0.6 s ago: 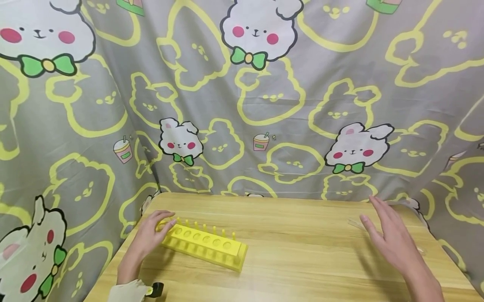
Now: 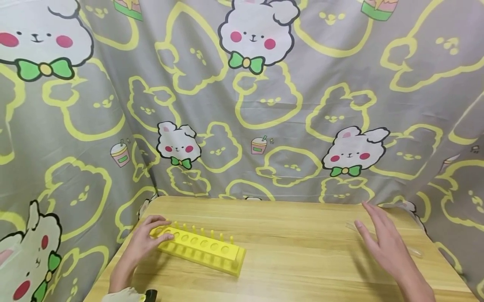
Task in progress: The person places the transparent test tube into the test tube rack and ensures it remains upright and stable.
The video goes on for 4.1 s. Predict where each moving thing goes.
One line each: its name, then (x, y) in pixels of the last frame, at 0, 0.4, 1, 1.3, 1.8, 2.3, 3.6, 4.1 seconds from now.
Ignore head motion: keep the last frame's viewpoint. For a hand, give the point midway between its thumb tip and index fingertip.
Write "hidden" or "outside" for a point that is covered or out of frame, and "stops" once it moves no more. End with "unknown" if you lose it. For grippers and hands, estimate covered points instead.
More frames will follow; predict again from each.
right hand: (364, 212) (356, 213) (349, 214) (343, 215) (334, 218) (328, 220) (306, 228) (299, 231)

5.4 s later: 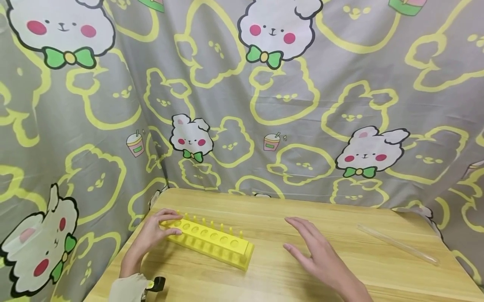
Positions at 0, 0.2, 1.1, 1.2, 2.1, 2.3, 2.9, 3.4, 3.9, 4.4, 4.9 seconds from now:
right hand: (285, 233) (281, 233) (256, 234) (253, 234) (236, 241) (233, 241) (227, 242) stops

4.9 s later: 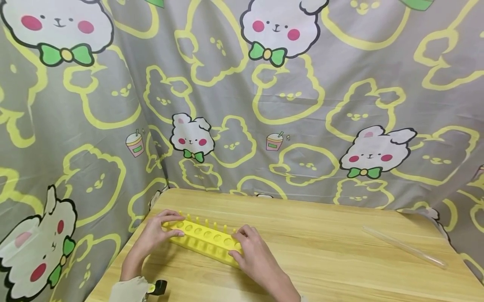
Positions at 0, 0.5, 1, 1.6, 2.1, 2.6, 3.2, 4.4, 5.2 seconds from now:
yellow test tube rack: (208, 240) (213, 240) (222, 240) (230, 240) (235, 241) (241, 242) (249, 242) (266, 242) (277, 240)
left hand: (183, 228) (188, 228) (196, 228) (204, 229) (209, 230) (214, 232) (221, 232) (237, 232) (249, 229)
right hand: (230, 247) (236, 246) (247, 245) (256, 245) (262, 246) (269, 246) (277, 246) (296, 243) (308, 241)

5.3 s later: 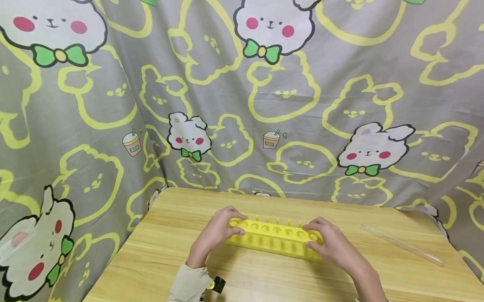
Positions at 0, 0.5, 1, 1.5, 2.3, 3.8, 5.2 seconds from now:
yellow test tube rack: (274, 237) (279, 235) (281, 233) (282, 231) stops
left hand: (246, 227) (250, 226) (252, 224) (255, 222) stops
right hand: (305, 239) (309, 237) (310, 234) (313, 231) (315, 229) (333, 218) (354, 217)

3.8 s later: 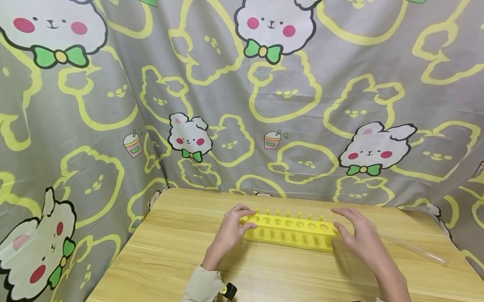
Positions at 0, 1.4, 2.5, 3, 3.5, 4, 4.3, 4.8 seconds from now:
right hand: (335, 219) (356, 217) (367, 218) (380, 222) (386, 226) (389, 228) (388, 229) (386, 232)

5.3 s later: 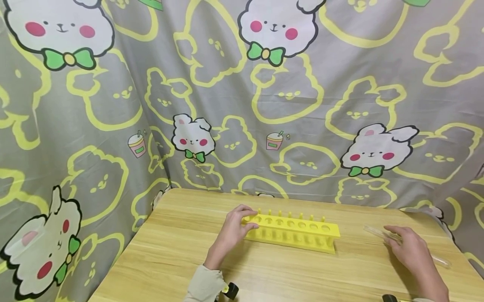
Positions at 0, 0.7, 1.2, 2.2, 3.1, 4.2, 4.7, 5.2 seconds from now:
transparent test tube: (405, 246) (405, 246) (405, 246) (405, 244) (402, 233) (398, 226) (394, 220) (398, 216)
right hand: (389, 234) (389, 237) (391, 238) (394, 233) (402, 222) (400, 215) (399, 213) (404, 207)

